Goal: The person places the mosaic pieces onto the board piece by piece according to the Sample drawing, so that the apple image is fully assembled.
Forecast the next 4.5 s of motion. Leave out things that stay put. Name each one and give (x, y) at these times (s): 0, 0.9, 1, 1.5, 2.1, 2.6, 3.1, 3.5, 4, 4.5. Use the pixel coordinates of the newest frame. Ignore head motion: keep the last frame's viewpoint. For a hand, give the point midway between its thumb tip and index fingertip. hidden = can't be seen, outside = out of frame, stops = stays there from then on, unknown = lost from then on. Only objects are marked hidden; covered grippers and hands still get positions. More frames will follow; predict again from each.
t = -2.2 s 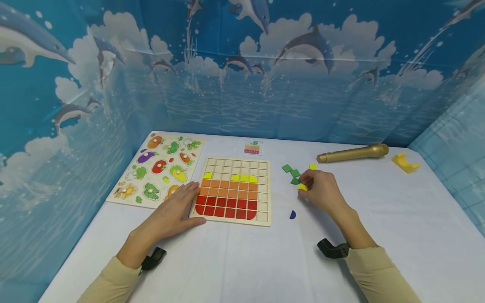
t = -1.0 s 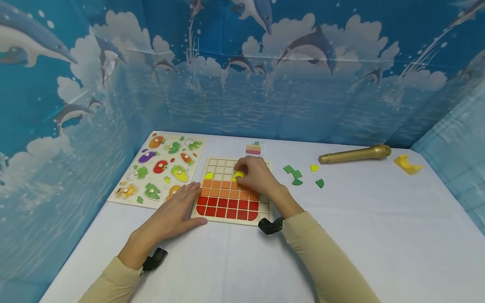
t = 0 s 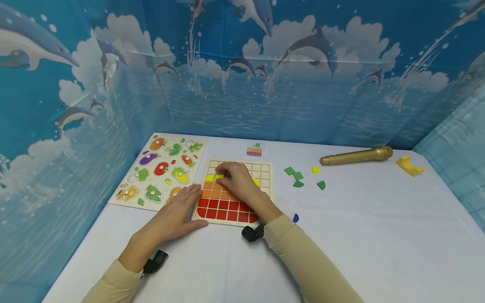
yellow mosaic tile: (316, 169) (316, 169) (316, 169) (315, 169) (313, 170) (309, 173) (305, 172) (298, 164) (295, 167) (283, 167)
right hand: (223, 175) (271, 168) (282, 166) (317, 167) (321, 170) (315, 172) (312, 172) (306, 166) (301, 170) (289, 169)

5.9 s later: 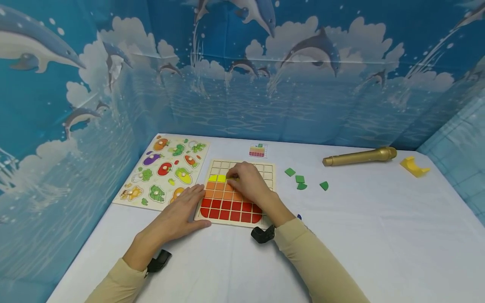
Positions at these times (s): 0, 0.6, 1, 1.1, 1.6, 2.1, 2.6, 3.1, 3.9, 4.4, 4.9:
green square tile: (289, 172) (290, 172) (290, 172) (290, 172) (279, 171) (248, 172) (241, 173) stops
right hand: (235, 179) (270, 175) (294, 171) (296, 172) (285, 171) (252, 173) (247, 173) (252, 173) (297, 172) (304, 177) (303, 177)

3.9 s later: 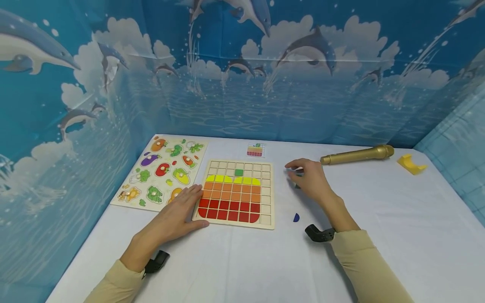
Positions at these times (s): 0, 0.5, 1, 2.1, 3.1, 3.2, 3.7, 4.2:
green square tile: (298, 177) (298, 177) (296, 176) (267, 167) (248, 166) stops
right hand: (295, 171) (301, 176) (300, 176) (271, 167) (263, 166) (268, 167) (302, 174) (303, 187)

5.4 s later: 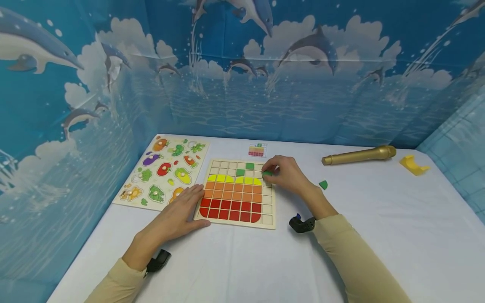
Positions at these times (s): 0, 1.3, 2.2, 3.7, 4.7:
green quarter-circle tile: (268, 173) (249, 173) stops
green quarter-circle tile: (324, 184) (324, 184) hidden (323, 181) (311, 182)
right hand: (270, 174) (262, 175) (310, 180) (327, 184) (318, 183)

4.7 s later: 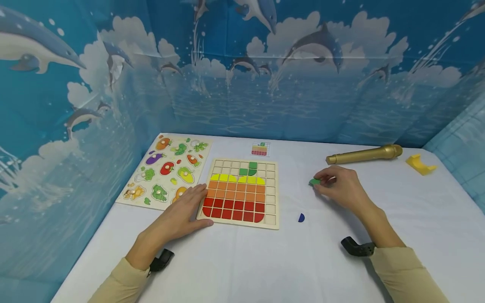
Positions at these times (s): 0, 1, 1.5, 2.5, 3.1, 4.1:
green quarter-circle tile: (314, 182) (249, 160) (244, 164) stops
right hand: (322, 183) (256, 161) (251, 164) (274, 168) (291, 191) (307, 223)

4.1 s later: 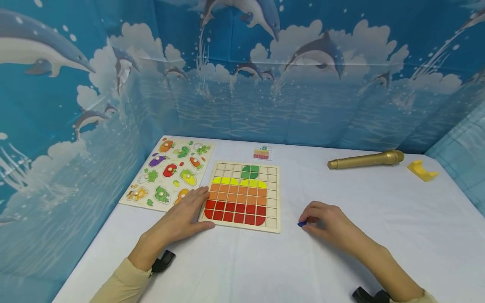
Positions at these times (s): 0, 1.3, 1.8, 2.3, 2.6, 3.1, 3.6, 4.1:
dark blue semicircle tile: (302, 224) (261, 184) (241, 173) (237, 176) stops
right hand: (309, 226) (267, 186) (247, 174) (242, 172) (242, 173) (241, 174) (240, 174) (250, 175)

